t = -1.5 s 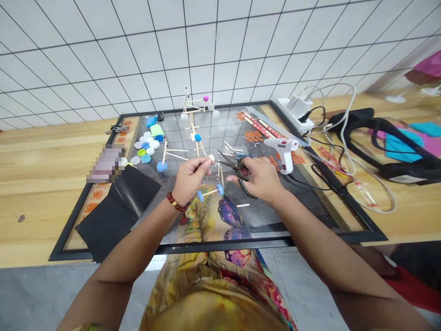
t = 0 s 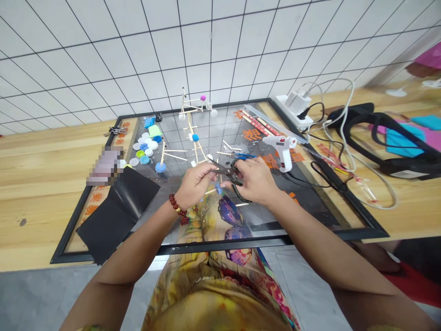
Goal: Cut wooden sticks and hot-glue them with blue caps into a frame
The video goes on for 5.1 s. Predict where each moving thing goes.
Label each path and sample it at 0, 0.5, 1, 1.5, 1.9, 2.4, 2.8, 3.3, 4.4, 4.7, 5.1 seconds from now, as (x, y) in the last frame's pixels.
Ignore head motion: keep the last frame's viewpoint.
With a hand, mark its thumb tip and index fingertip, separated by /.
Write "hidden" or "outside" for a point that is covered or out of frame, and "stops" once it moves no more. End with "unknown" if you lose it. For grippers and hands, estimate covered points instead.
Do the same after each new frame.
black scissors: (232, 175) (233, 180) (248, 157) (244, 160) (241, 160) (233, 172) (233, 174) (234, 176) (240, 169) stops
short wooden stick: (212, 170) (212, 173) (213, 165) (204, 172) (201, 172) (213, 169) (213, 172) (214, 172) (174, 147) (173, 146) (198, 146)
left hand: (215, 171)/(218, 179) (217, 173)/(218, 184) (216, 165)/(221, 161) (203, 161)/(204, 158) (201, 156)/(201, 157) (219, 171)/(216, 167) (218, 175)/(216, 172) (220, 173)/(218, 173) (178, 146)/(176, 146) (178, 148)/(176, 146) (199, 143)/(197, 138)
right hand: (222, 182)/(236, 177) (222, 183)/(234, 179) (239, 160)/(253, 165) (240, 164)/(252, 166) (236, 165)/(245, 158) (227, 177)/(236, 169) (224, 181)/(235, 172) (227, 177)/(241, 179) (264, 253)/(245, 235) unknown

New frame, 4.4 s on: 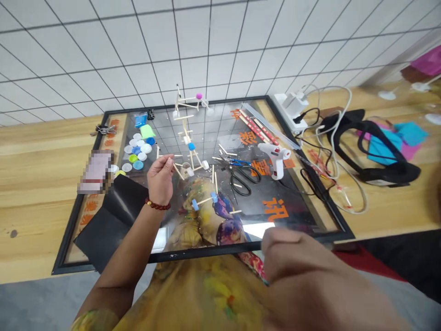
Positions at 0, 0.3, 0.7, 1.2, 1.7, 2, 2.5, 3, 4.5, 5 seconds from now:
black scissors: (240, 177) (240, 177) (240, 177) (240, 177) (240, 177) (240, 177) (240, 177) (240, 177) (240, 175) (246, 168)
short wooden stick: (170, 159) (169, 159) (195, 161) (190, 160) (191, 162) (190, 161) (191, 162) (191, 161) (203, 139) (219, 156)
short wooden stick: hidden hidden (200, 164) (207, 147) (201, 150) (199, 153) (198, 156) (198, 155) hidden hidden
left hand: (174, 159)/(172, 157) (174, 161)/(172, 158) (196, 159)/(194, 153) (186, 159)/(186, 155) (193, 162)/(193, 159) (190, 160)/(190, 157) (193, 160)/(191, 157) (193, 160)/(192, 158) (206, 139)/(209, 141) (225, 156)/(225, 157)

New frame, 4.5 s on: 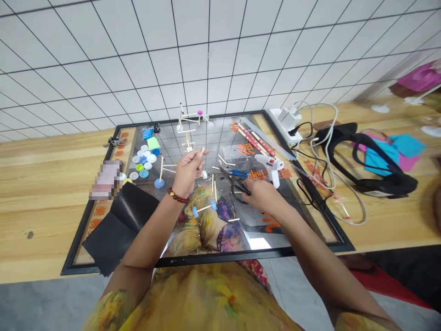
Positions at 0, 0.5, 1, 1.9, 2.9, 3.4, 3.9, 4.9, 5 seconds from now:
black scissors: (237, 184) (240, 179) (244, 183) (241, 186) (240, 188) (239, 191) (241, 195) (241, 199) (242, 199)
short wooden stick: (202, 152) (217, 166) (208, 169) (221, 166) (228, 170) (228, 177) (227, 179) (230, 188) (230, 188)
left hand: (204, 152)/(208, 153) (222, 166)/(222, 167) (210, 159)/(211, 159) (214, 167)/(215, 165) (230, 174)/(235, 172) (231, 181)/(234, 181) (230, 179)/(231, 189) (231, 191)/(234, 198) (231, 190)/(234, 197)
right hand: (243, 193)/(245, 190) (234, 185)/(244, 183) (232, 188)/(246, 184) (231, 190)/(244, 189) (231, 193)/(243, 189) (229, 197)/(242, 192) (235, 197)/(243, 199) (240, 202)/(241, 197) (240, 203)/(243, 199)

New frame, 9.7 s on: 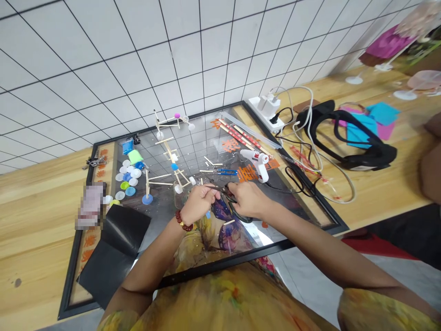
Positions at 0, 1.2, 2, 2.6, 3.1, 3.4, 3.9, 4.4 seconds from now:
black scissors: (229, 199) (232, 194) (235, 185) (231, 195) (230, 195) (230, 195) (230, 194) (234, 186)
left hand: (217, 190)/(219, 199) (218, 189)/(220, 194) (213, 183)/(217, 183) (212, 187)/(215, 190) (213, 189)/(217, 195) (214, 188)/(218, 193) (214, 186)/(216, 195) (214, 182)/(213, 178)
right hand: (229, 200)/(230, 197) (230, 194)/(239, 189) (230, 186)/(239, 190) (223, 198)/(236, 195) (224, 198)/(233, 194) (224, 198)/(233, 193) (228, 198)/(230, 195) (226, 188)/(236, 189)

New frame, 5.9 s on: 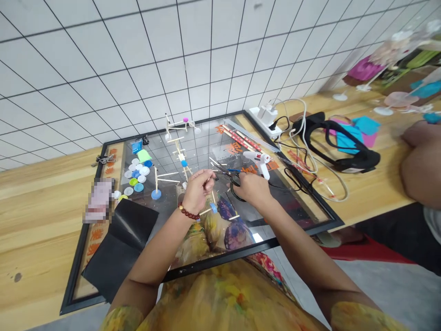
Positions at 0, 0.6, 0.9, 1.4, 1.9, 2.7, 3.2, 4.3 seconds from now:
chopsticks in red and white wrapper: (236, 139) (236, 139) (236, 139) (247, 137) (195, 134) (215, 147) (232, 166) (201, 136)
left hand: (213, 170)/(212, 177) (101, 160)/(108, 172) (81, 164)/(92, 183) (93, 155)/(105, 179) (158, 150)/(158, 144) (215, 174)/(216, 183) (219, 186)/(216, 189) (175, 162)/(172, 148)
right hand: (230, 184)/(241, 182) (225, 184)/(230, 178) (262, 141)/(261, 142) (271, 153)/(272, 150) (228, 171)/(227, 169) (223, 181)/(221, 171) (254, 159)/(248, 165) (271, 138)/(271, 138)

